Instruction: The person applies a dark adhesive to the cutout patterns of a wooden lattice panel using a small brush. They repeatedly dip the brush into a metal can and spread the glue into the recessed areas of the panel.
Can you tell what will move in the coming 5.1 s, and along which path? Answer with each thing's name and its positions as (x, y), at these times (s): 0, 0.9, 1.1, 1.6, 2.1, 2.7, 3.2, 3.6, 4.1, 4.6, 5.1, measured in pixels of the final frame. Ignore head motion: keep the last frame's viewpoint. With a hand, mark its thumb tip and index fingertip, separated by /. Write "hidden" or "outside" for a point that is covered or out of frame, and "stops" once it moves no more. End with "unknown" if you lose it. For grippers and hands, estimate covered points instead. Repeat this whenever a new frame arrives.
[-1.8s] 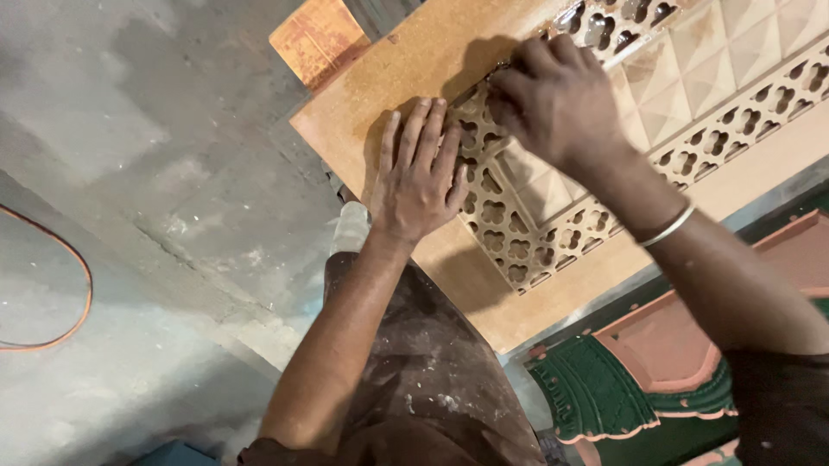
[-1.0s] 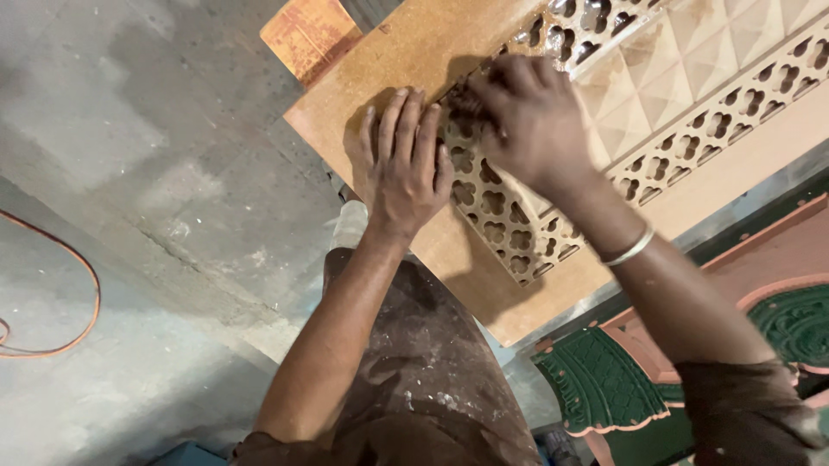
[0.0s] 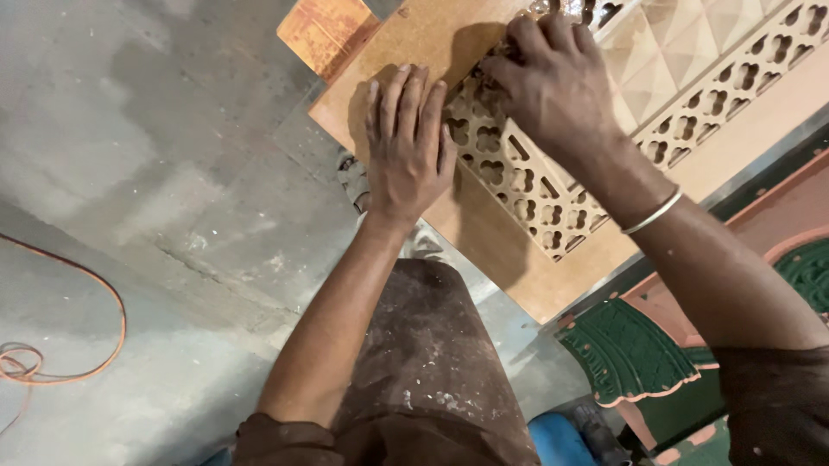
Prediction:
wadded brown and teal cloth applicator: (492, 78) (480, 89) (507, 90) (449, 119) (447, 122) (433, 118) (434, 124) (461, 115) (466, 88) (452, 106) (472, 85)
left hand: (441, 129)/(437, 84) (438, 128)/(435, 84) (430, 128)/(422, 77) (414, 121)/(409, 71) (421, 121)/(417, 76) (399, 126)/(384, 74) (403, 120)/(395, 74) (406, 127)/(401, 77) stops
right hand: (484, 105)/(476, 71) (486, 102)/(491, 64) (498, 104)/(496, 78) (446, 113)/(449, 88) (452, 110)/(451, 94) (433, 136)/(435, 123) (440, 137)/(434, 117) (471, 121)/(459, 96) (472, 102)/(458, 93) (455, 105)/(465, 83) (498, 100)/(469, 89)

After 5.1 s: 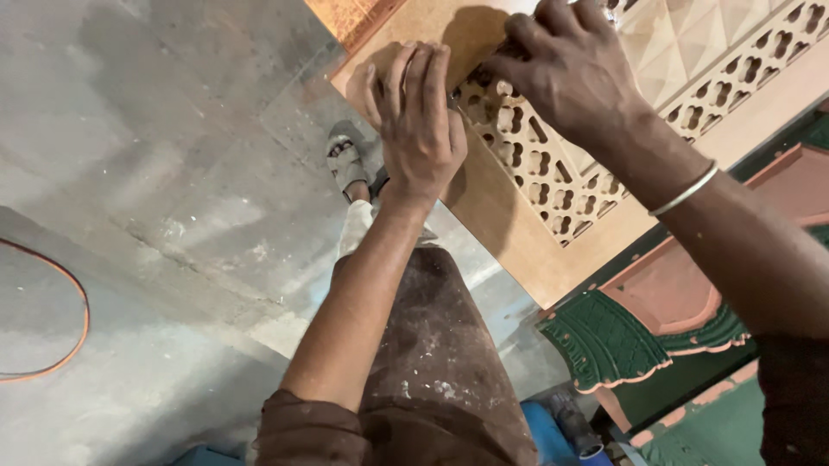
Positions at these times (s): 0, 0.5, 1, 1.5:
wadded brown and teal cloth applicator: (503, 60) (516, 66) (539, 50) (525, 54)
left hand: (439, 101)/(437, 46) (441, 100)/(441, 49) (449, 98)/(446, 49) (459, 107)/(464, 57)
right hand: (528, 76)/(499, 64) (524, 65)/(529, 60) (534, 48)/(538, 35) (524, 44)/(537, 28)

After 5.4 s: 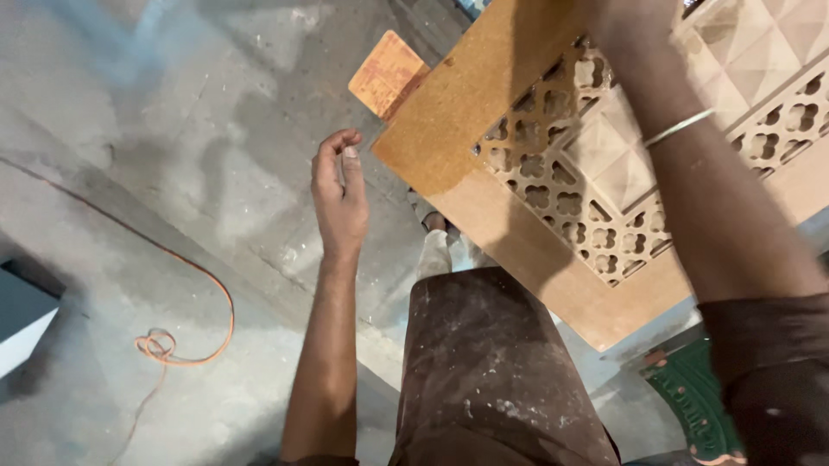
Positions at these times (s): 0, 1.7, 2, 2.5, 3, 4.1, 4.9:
wadded brown and teal cloth applicator: hidden hidden hidden outside outside (647, 66) (615, 84)
left hand: (350, 152)/(353, 136) outside outside outside outside outside outside
right hand: (546, 14)/outside outside outside outside outside (633, 61)/(668, 72) (602, 72)/(632, 89)

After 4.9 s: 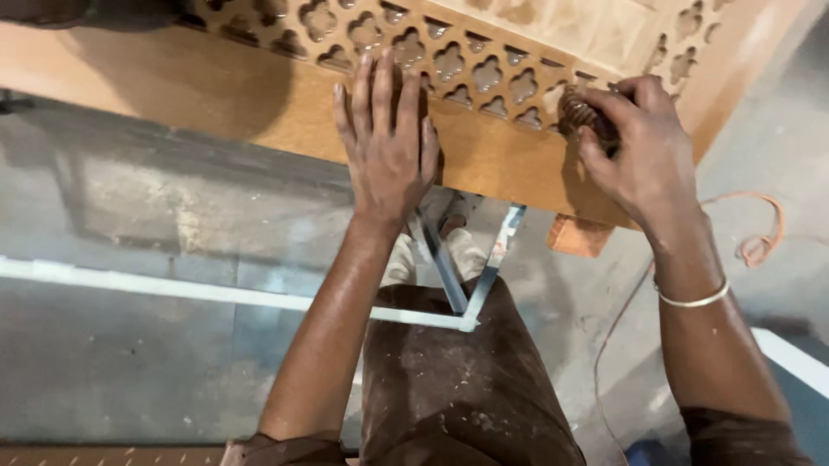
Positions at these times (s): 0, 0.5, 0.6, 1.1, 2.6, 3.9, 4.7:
wadded brown and teal cloth applicator: (591, 116) (568, 98) (561, 95) (559, 103) (564, 66) (591, 85) (605, 100)
left hand: (425, 119)/(410, 68) (486, 90)/(476, 38) (486, 91)/(477, 38) (498, 110)/(490, 58) (499, 109)/(489, 49) (497, 107)/(486, 46) (500, 112)/(491, 50)
right hand: (585, 135)/(587, 94) (566, 115)/(569, 95) (566, 112)/(569, 91) (566, 131)/(562, 100) (560, 72)/(572, 64) (592, 83)/(604, 72) (609, 110)/(609, 90)

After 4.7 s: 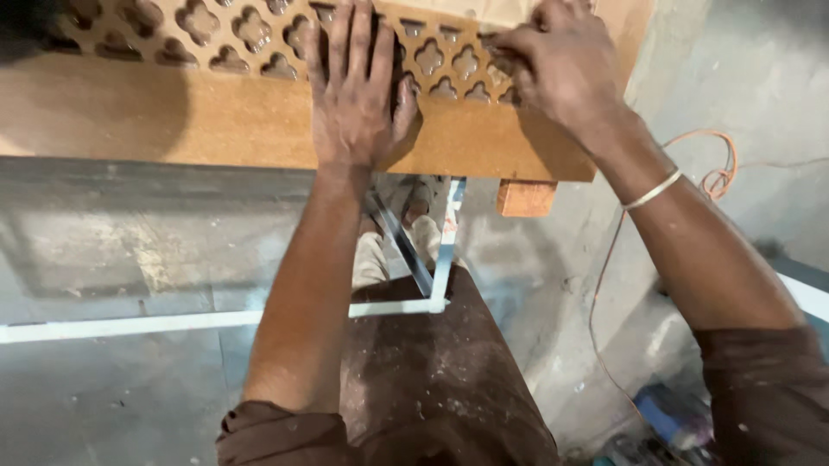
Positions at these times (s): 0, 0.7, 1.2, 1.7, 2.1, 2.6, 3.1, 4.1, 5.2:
wadded brown and teal cloth applicator: (510, 57) (506, 61) (506, 68) (510, 62) (529, 58) (517, 75) (511, 82) outside outside
left hand: (407, 87)/(384, 26) (407, 81)/(381, 22) (404, 84)/(377, 26) (403, 80)/(378, 21) (403, 83)/(378, 22) (398, 83)/(375, 21) (398, 75)/(367, 15) (360, 90)/(329, 30) (270, 206)/(223, 167)
right hand: (516, 66)/(512, 46) (495, 69)/(512, 46) (500, 84)/(507, 70) (523, 90)/(515, 60) (543, 99)/(526, 51) (543, 91)/(533, 65) (526, 94)/(510, 73) outside outside

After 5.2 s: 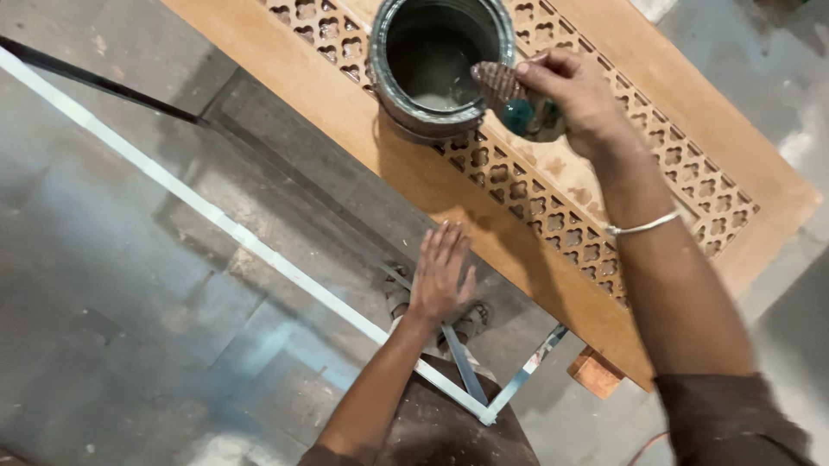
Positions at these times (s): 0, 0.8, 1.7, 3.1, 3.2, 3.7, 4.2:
wadded brown and teal cloth applicator: (521, 104) (704, 307) (668, 305) (665, 296) (652, 296) (679, 298) (678, 297)
left hand: (470, 269)/(465, 235) (599, 277)/(608, 251) (616, 283)/(616, 248) (620, 288)/(624, 253) (619, 288)/(622, 254) (617, 289)/(625, 258) (614, 278)/(619, 251)
right hand: (517, 72)/(516, 75) (714, 304)/(692, 280) (665, 322)/(656, 296) (667, 310)/(661, 283) (657, 306)/(654, 281) (679, 313)/(674, 294) (686, 306)/(674, 296)

